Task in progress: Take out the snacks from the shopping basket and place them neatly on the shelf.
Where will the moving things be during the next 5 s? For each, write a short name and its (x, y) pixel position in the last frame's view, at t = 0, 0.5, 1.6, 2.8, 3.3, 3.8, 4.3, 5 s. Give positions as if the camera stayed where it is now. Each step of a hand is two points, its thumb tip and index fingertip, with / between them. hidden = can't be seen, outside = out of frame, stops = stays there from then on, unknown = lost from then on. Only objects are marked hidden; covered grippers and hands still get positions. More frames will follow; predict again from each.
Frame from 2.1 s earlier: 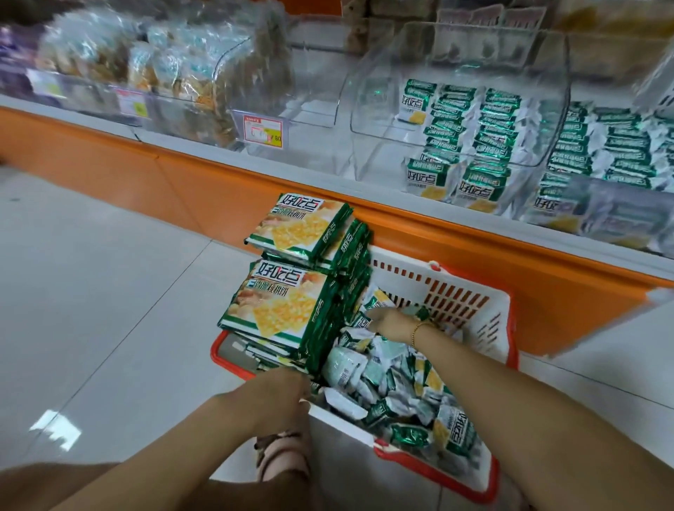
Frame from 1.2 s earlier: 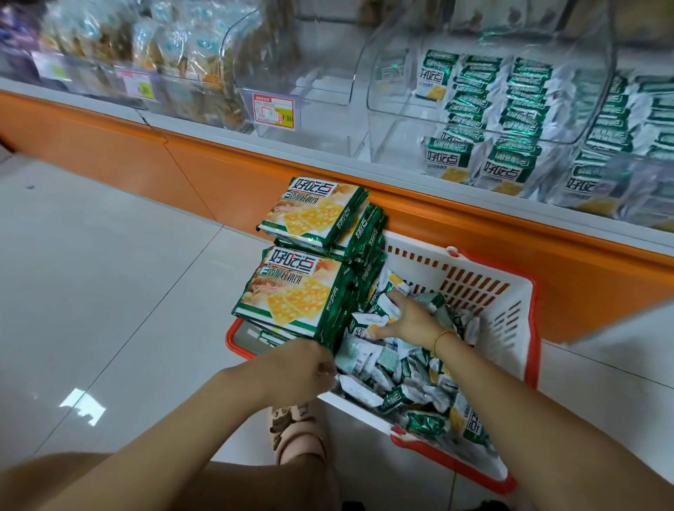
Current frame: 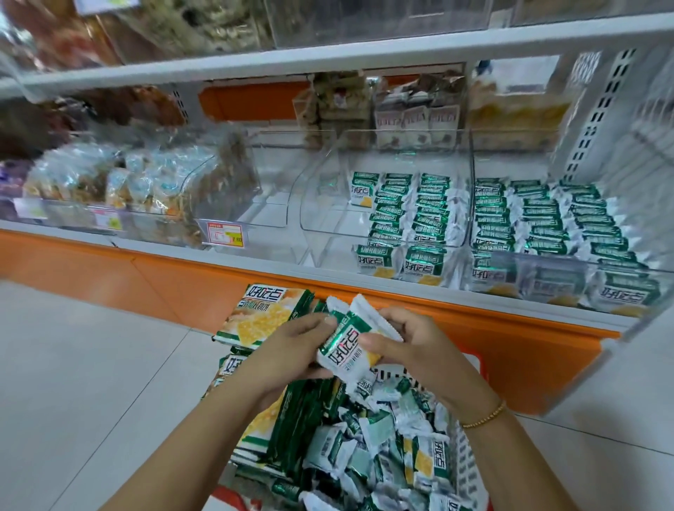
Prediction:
bunch of small green-white cracker packets: (353, 338) (339, 247) (354, 196) (354, 204) stops
bunch of small green-white cracker packets: hidden hidden hidden hidden (329, 446) (363, 380) (384, 349) (366, 319)
left hand: (339, 318)/(351, 328) (346, 267)/(324, 219) (308, 209)/(303, 195) outside/(292, 504) (264, 495)/(248, 505) (336, 436)/(335, 441) (347, 345)/(362, 354) (324, 291)/(367, 324)
right hand: (359, 337)/(355, 326) (340, 278)/(314, 207) (358, 207)/(361, 181) (332, 434)/(365, 436) (311, 437)/(338, 434) (364, 368)/(366, 370) (395, 354)/(395, 356) (402, 339)/(366, 309)

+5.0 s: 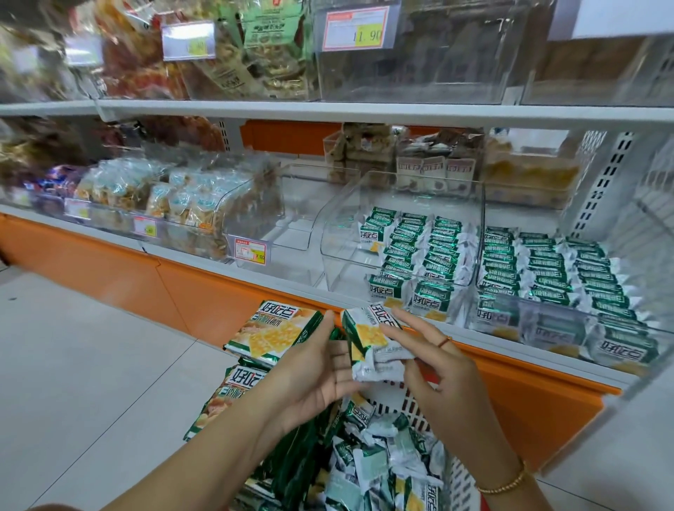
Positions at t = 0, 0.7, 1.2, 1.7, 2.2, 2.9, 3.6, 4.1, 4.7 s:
bunch of small green-white cracker packets: (374, 340) (374, 208) (362, 232) (362, 246) stops
bunch of small green-white cracker packets: hidden hidden hidden hidden hidden hidden (378, 453) (400, 456) (389, 402)
left hand: (337, 311)/(374, 347) (341, 235)/(339, 234) (331, 241)/(326, 217) (331, 240)/(328, 216) (340, 268)/(335, 274) outside outside outside (360, 427)/(356, 395)
right hand: (405, 364)/(375, 329) (363, 215)/(370, 204) (358, 244)/(363, 232) (362, 253)/(371, 229) (358, 226)/(370, 231) (344, 473)/(356, 438) (377, 453)/(389, 432) (394, 462)/(399, 433) (414, 405)/(392, 392)

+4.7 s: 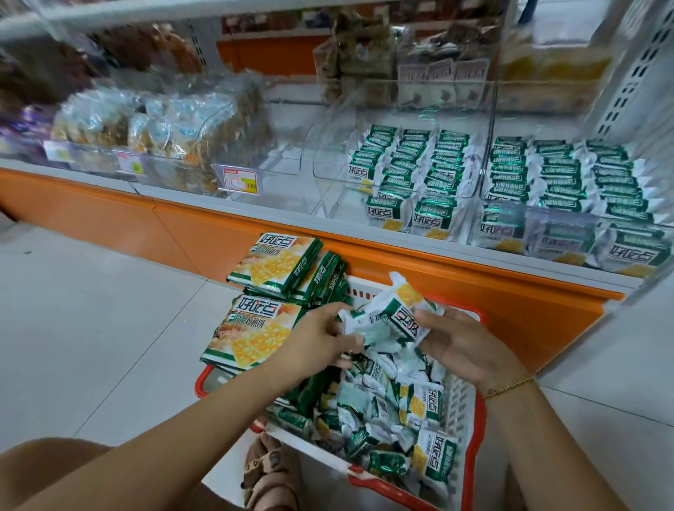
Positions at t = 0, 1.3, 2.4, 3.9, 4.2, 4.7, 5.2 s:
bunch of small green-white cracker packets: (388, 316) (375, 246) (350, 159) (354, 191) stops
bunch of small green-white cracker packets: hidden hidden hidden hidden hidden (357, 367) (352, 316)
left hand: (361, 340)/(356, 313) (353, 234)/(367, 241) (324, 171)/(312, 144) (293, 429)/(293, 421) (292, 424)/(289, 424) (299, 420)/(291, 428) (349, 326)/(355, 339)
right hand: (411, 316)/(392, 308) (397, 240)/(384, 232) (345, 176)/(370, 155) (345, 385)/(371, 387) (342, 374)/(364, 387) (350, 369)/(369, 372) (343, 328)/(366, 297)

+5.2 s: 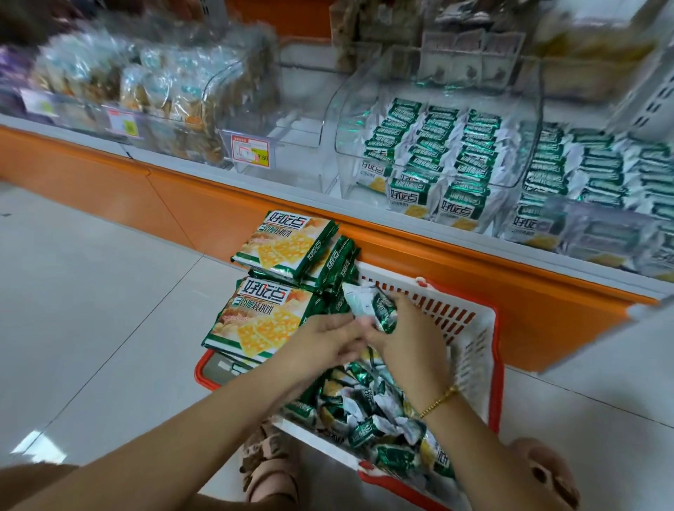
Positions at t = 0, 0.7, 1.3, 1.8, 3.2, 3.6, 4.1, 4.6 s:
bunch of small green-white cracker packets: (371, 308) (372, 267) (361, 230) (377, 132) (364, 182) (364, 184) stops
left hand: (370, 320)/(373, 333) (354, 260)/(360, 263) (383, 240)/(358, 217) (378, 138)/(361, 80) (338, 142)/(336, 124) stops
right hand: (360, 320)/(384, 287) (394, 287)/(415, 248) (378, 247)/(390, 170) (374, 150)/(371, 110) (358, 158)/(351, 155) (352, 164)/(351, 160) (367, 179)/(354, 158) (367, 178)/(357, 171)

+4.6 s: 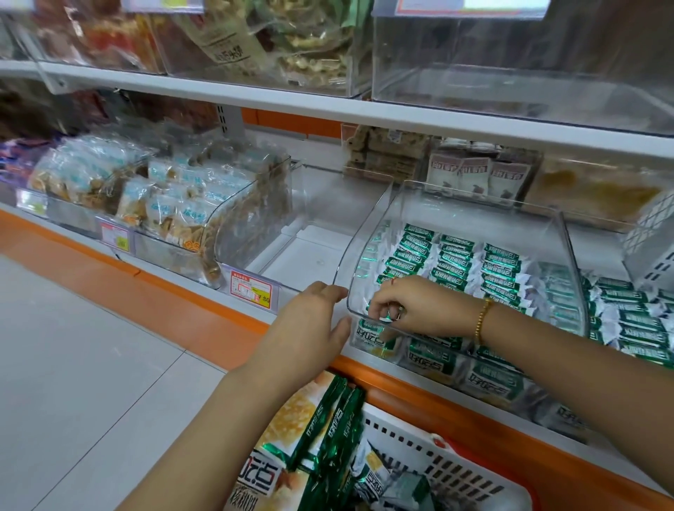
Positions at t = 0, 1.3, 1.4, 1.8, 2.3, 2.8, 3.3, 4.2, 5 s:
bunch of small green-white cracker packets: hidden hidden hidden (400, 495) outside outside (486, 426) (421, 205) (414, 218)
left hand: (352, 305)/(352, 274) outside outside outside outside outside/(408, 499) (514, 496)/(467, 389) (400, 319)/(410, 295) (382, 343)/(384, 315)
right hand: (381, 333)/(370, 322) outside/(400, 476) outside/(404, 474) outside/(404, 471) outside outside (500, 483)/(510, 394) (414, 227)/(427, 194) (421, 232)/(414, 199)

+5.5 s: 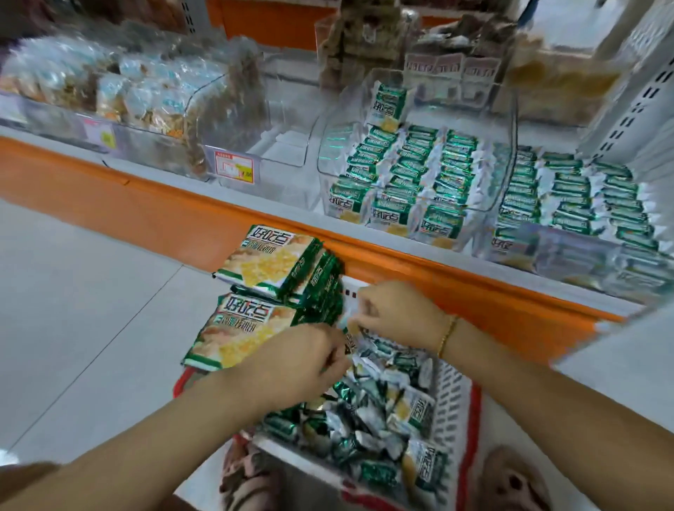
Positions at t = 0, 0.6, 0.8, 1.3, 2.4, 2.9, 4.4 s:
bunch of small green-white cracker packets: hidden hidden hidden (358, 378) (357, 283) (378, 271) (375, 119)
left hand: (351, 351)/(333, 360) (282, 445)/(281, 439) (278, 448)/(270, 451) (323, 416)/(315, 427) (337, 294)/(343, 300) (356, 265)/(346, 266) (354, 167)/(360, 155)
right hand: (353, 313)/(371, 316) (353, 399)/(353, 369) (366, 394)/(366, 383) (361, 391)/(374, 364) (375, 307)/(376, 318) (419, 278)/(426, 288) (374, 127)/(371, 95)

